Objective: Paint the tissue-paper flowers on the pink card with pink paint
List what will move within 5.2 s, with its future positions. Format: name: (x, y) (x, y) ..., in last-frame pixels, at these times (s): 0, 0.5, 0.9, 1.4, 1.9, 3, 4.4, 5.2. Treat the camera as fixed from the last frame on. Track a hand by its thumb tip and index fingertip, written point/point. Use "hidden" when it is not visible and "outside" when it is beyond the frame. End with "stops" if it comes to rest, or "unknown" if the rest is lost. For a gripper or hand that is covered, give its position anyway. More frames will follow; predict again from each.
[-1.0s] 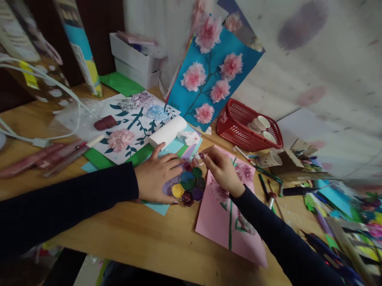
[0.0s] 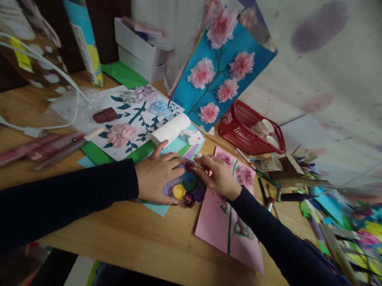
small clear paint cap with pink paint: (192, 164) (193, 164) (255, 187) (319, 231) (274, 200) (275, 206) (274, 204) (268, 191)
left hand: (179, 202)/(183, 175) (179, 202)/(184, 176) (178, 195)/(184, 173) (195, 212)/(211, 195) (237, 247)/(245, 242) (240, 248)/(244, 241) (231, 242)/(245, 244) (232, 244)/(245, 244)
right hand: (196, 168)/(195, 165) (198, 161)/(196, 161) (258, 175)/(249, 178) (348, 225)/(322, 227) (280, 202)/(275, 196) (279, 207)/(277, 202) (275, 207)/(270, 201) (264, 192)/(260, 186)

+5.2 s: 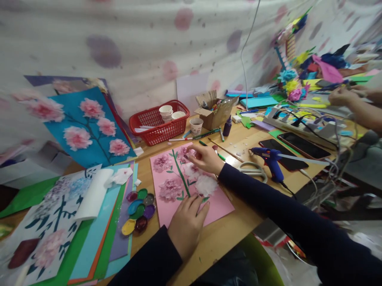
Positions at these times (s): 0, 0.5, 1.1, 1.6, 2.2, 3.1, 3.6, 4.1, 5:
small clear paint cap with pink paint: (190, 154) (196, 155) (189, 158) (125, 218) (128, 227) (123, 193) (130, 190) stops
left hand: (199, 215)/(208, 203) (199, 216)/(209, 203) (172, 225)/(178, 204) (136, 236)/(112, 195) (135, 231)/(113, 195) (135, 231)/(115, 196) stops
right hand: (186, 159)/(186, 156) (194, 163)/(193, 158) (185, 147)/(188, 157) (133, 217)/(124, 213) (132, 225)/(127, 224) (128, 194)/(123, 190) (129, 189)/(132, 187) (124, 187)/(130, 186) (121, 184)/(131, 185)

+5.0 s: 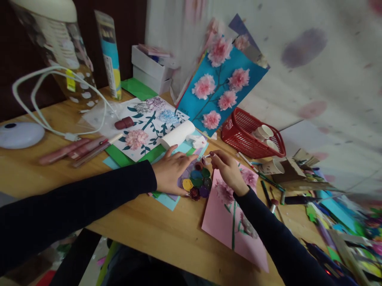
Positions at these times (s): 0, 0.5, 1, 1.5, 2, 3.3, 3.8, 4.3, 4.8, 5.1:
small clear paint cap with pink paint: (207, 160) (219, 158) (206, 162) (200, 165) (200, 166) (200, 166) (199, 167) (236, 165) (332, 218) (275, 202)
left hand: (188, 193)/(198, 158) (188, 192)/(198, 157) (188, 192)/(198, 157) (189, 192)/(198, 156) (189, 193)/(198, 157) (189, 195)/(192, 172) (189, 195)/(191, 173) (189, 195)/(191, 173) (210, 211)/(224, 202) (239, 275)/(245, 251)
right hand: (211, 154)/(207, 159) (221, 152)/(220, 161) (210, 162)/(208, 159) (203, 161)/(201, 162) (205, 164)/(203, 161) (204, 166)/(202, 163) (204, 165)/(202, 165) (241, 156)/(239, 165) (350, 211)/(337, 212) (279, 205)/(277, 201)

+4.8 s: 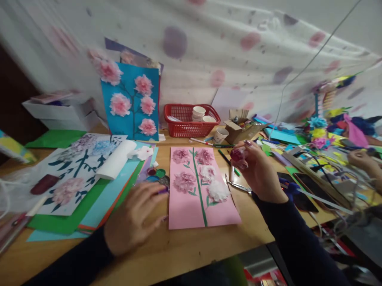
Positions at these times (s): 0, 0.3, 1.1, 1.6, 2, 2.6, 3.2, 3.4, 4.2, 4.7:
small clear paint cap with pink paint: (237, 156) (217, 165) (216, 162) (210, 173) (210, 162) (219, 168) (209, 173) (203, 174) (215, 163) (215, 172)
left hand: (161, 210)/(169, 194) (213, 245)/(216, 219) (213, 238)/(217, 218) (205, 228)/(218, 218) (201, 227)/(217, 219) (199, 227)/(217, 219) (200, 227)/(217, 219) (201, 228)/(218, 218) (195, 225)/(216, 219) (191, 226)/(216, 220)
right hand: (241, 145)/(238, 150) (219, 166)/(219, 163) (216, 161)/(215, 163) (209, 177)/(206, 173) (209, 163)/(208, 161) (219, 167)/(218, 168) (209, 178)/(207, 175) (203, 174)/(203, 172) (214, 161)/(215, 162) (218, 169)/(218, 170)

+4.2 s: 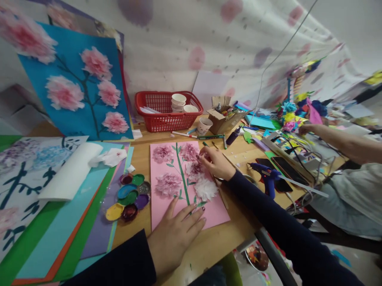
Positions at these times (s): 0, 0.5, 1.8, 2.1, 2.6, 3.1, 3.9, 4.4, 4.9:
small clear paint cap with pink paint: (200, 159) (200, 169) (223, 144) (208, 150) (209, 155) stops
white-handled round brush: (219, 161) (219, 161) (219, 161) (219, 161) (219, 161) (219, 161) (219, 161) (235, 160) (207, 162)
right hand: (200, 157)/(200, 157) (204, 166)/(203, 166) (231, 145)/(230, 145) (209, 150)/(209, 145) (227, 165)/(219, 162) (251, 169)/(238, 157) (227, 158)/(228, 164) (227, 160)/(225, 162) (201, 160)/(207, 170)

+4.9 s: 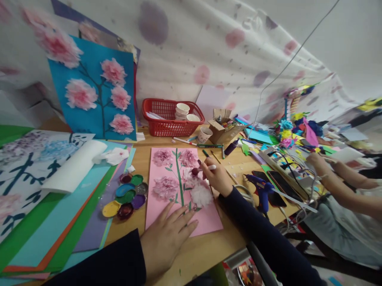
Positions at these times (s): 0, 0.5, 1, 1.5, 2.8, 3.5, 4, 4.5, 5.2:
white-handled round brush: (204, 169) (200, 169) (215, 179) (142, 172) (138, 161) (194, 176) (196, 179) (203, 177) (194, 167)
left hand: (170, 242)/(197, 224) (171, 243)/(197, 225) (171, 244)/(197, 226) (190, 238)/(198, 225) (188, 239)/(195, 227) (182, 243)/(197, 225) (183, 242)/(198, 226) (180, 240)/(198, 226) (180, 238)/(198, 226)
right hand: (199, 167)/(204, 177) (192, 166)/(198, 174) (207, 172)/(210, 182) (137, 165)/(149, 172) (136, 141)/(148, 152) (192, 173)/(199, 179) (191, 172)/(201, 181) (194, 173)/(204, 183) (188, 161)/(192, 171)

